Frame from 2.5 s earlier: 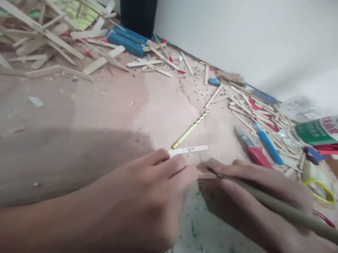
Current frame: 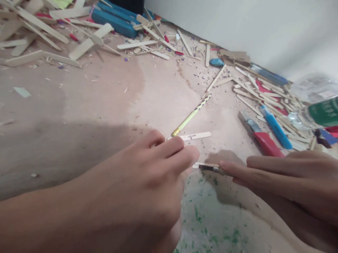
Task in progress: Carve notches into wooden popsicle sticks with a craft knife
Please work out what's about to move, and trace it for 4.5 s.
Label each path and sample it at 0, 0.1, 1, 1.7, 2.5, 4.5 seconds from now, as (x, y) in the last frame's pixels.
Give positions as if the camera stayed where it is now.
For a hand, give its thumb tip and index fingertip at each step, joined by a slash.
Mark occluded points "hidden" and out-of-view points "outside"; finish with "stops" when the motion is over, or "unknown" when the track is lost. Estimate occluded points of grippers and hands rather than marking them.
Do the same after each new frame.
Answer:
left hand: (176, 194)/(164, 202) (175, 191)/(165, 202) (172, 193)/(159, 205) (168, 189)/(159, 205) (183, 178)/(186, 183) (191, 170)/(177, 185)

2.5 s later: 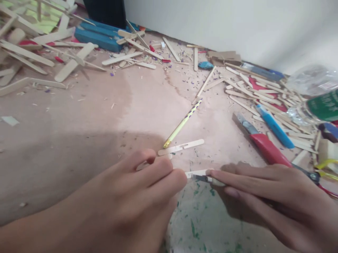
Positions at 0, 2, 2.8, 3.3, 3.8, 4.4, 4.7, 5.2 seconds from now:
craft knife with olive handle: (217, 182) (214, 181) (214, 181) (213, 182) (213, 182) (209, 185) stops
pencil-marked wooden popsicle stick: (190, 174) (188, 177) (188, 177) (188, 176) (187, 181) (183, 186) stops
left hand: (173, 195)/(180, 197) (179, 187)/(169, 200) (173, 193)/(181, 192) (177, 196)/(178, 194) (180, 180)/(195, 162) (183, 189)/(194, 167) (183, 187)/(193, 166) (190, 194)/(190, 166)
right hand: (230, 191)/(201, 180) (232, 182)/(201, 175) (230, 184)/(205, 172) (225, 191)/(205, 178) (223, 190)/(205, 180) (220, 192)/(201, 182) (224, 191)/(205, 181) (225, 191)/(203, 181)

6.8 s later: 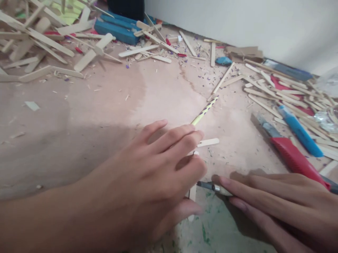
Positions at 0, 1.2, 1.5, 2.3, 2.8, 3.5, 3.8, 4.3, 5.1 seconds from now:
craft knife with olive handle: (222, 190) (220, 187) (219, 185) (218, 184) (229, 185) (230, 188) (230, 190) (220, 196) (226, 197)
pencil-marked wooden popsicle stick: (193, 188) (192, 190) (192, 189) (191, 188) (193, 174) (204, 190) (206, 191) (205, 188) hidden
left hand: (202, 197)/(197, 168) (200, 194)/(195, 173) (199, 191)/(197, 172) (198, 190)/(196, 171) (200, 190)/(188, 184) (190, 191)/(183, 210) (195, 195)/(180, 212) (190, 200)/(186, 216) unknown
right hand: (241, 200)/(213, 180) (237, 194)/(212, 182) (232, 194)/(207, 184) (232, 187)/(208, 175) (248, 191)/(216, 175) (245, 197)/(217, 189) (250, 195)/(227, 194) (243, 198)/(212, 190) (245, 200)/(217, 192)

